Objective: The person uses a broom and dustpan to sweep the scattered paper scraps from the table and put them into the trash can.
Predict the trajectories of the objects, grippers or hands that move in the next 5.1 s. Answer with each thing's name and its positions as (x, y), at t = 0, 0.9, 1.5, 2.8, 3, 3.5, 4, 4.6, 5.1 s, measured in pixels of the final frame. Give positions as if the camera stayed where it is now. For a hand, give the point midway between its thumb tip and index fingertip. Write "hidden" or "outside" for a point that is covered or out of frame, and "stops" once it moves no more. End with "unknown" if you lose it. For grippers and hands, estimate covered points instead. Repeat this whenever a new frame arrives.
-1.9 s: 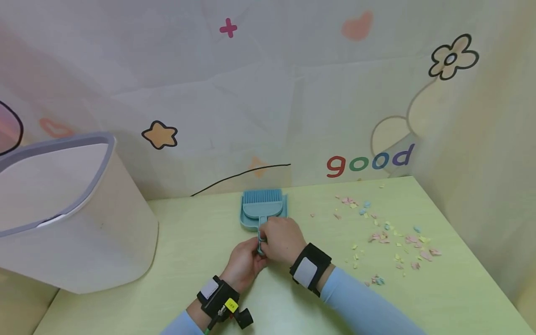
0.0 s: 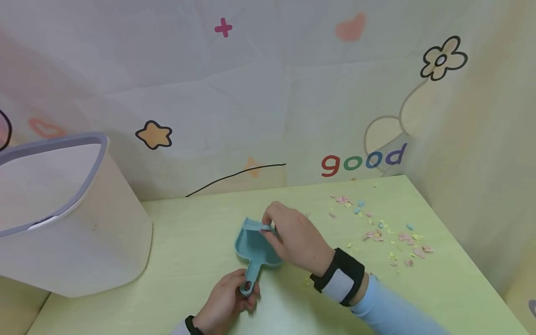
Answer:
small blue dustpan: (256, 249) (267, 257) (247, 256) (266, 254) (275, 256) (279, 261) (278, 255) stops
small blue hand brush: (259, 226) (276, 232) (326, 273) (328, 213) (322, 218) (305, 231) (314, 197) (305, 220) (332, 192)
left hand: (259, 271) (255, 254) (230, 263) (249, 260) (256, 260) (261, 263) (259, 264) (257, 261) (254, 260)
right hand: (268, 226) (283, 211) (329, 238) (331, 200) (323, 206) (310, 209) (323, 197) (316, 211) (342, 190)

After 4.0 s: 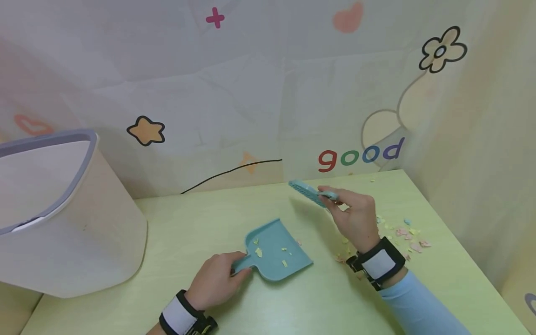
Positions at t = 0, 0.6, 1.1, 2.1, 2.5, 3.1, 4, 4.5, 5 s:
small blue dustpan: (275, 252) (272, 253) (271, 253) (271, 255) (274, 257) (274, 258) (277, 260) (279, 264) (282, 270)
small blue hand brush: (312, 193) (302, 216) (329, 188) (313, 206) (297, 216) (348, 207) (310, 217) (311, 219) (313, 210)
right hand: (320, 192) (313, 207) (339, 185) (322, 201) (315, 203) (351, 197) (323, 200) stops

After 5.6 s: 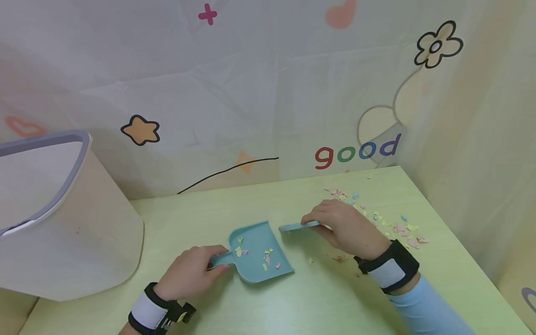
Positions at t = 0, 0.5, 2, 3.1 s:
small blue dustpan: (257, 253) (261, 257) (270, 263) (265, 251)
small blue hand brush: (298, 226) (321, 221) (313, 241) (314, 228)
left hand: (237, 256) (240, 257) (247, 266) (243, 257)
right hand: (308, 223) (323, 208) (308, 223) (321, 205)

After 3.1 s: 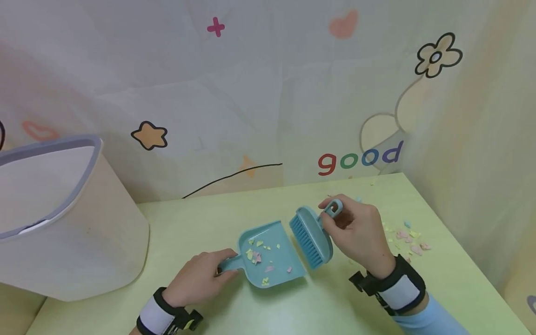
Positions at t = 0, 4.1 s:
small blue hand brush: (316, 233) (373, 267)
right hand: (324, 210) (379, 250)

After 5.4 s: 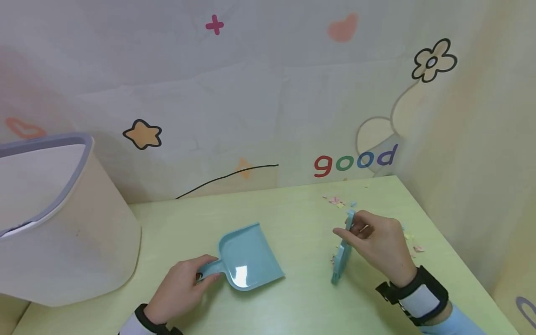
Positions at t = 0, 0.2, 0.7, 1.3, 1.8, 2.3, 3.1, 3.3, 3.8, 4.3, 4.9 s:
small blue dustpan: (247, 259) (248, 262) (250, 263) (253, 264) (255, 265) (257, 266) (258, 267) (258, 267) (259, 267) (261, 268) (265, 267)
small blue hand brush: (343, 251) (329, 241) (324, 224) (310, 211) (304, 231) (311, 231) (339, 233) (340, 232) (321, 246) (301, 242) (303, 247)
left hand: (229, 263) (230, 265) (232, 266) (236, 267) (237, 268) (238, 268) (241, 270) (241, 270) (241, 270) (243, 271) (247, 270)
right hand: (341, 229) (327, 221) (326, 210) (317, 213) (314, 229) (321, 224) (343, 209) (343, 209) (320, 230) (300, 238) (306, 225)

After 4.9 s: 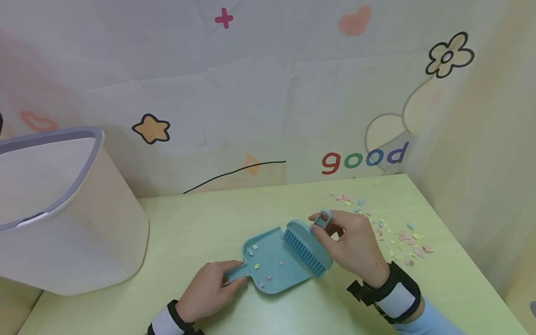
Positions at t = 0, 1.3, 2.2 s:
small blue dustpan: (271, 263) (262, 255) (260, 250)
small blue hand brush: (310, 244) (300, 238) (313, 241)
left hand: (253, 265) (245, 259) (241, 253)
right hand: (313, 222) (304, 234) (317, 227)

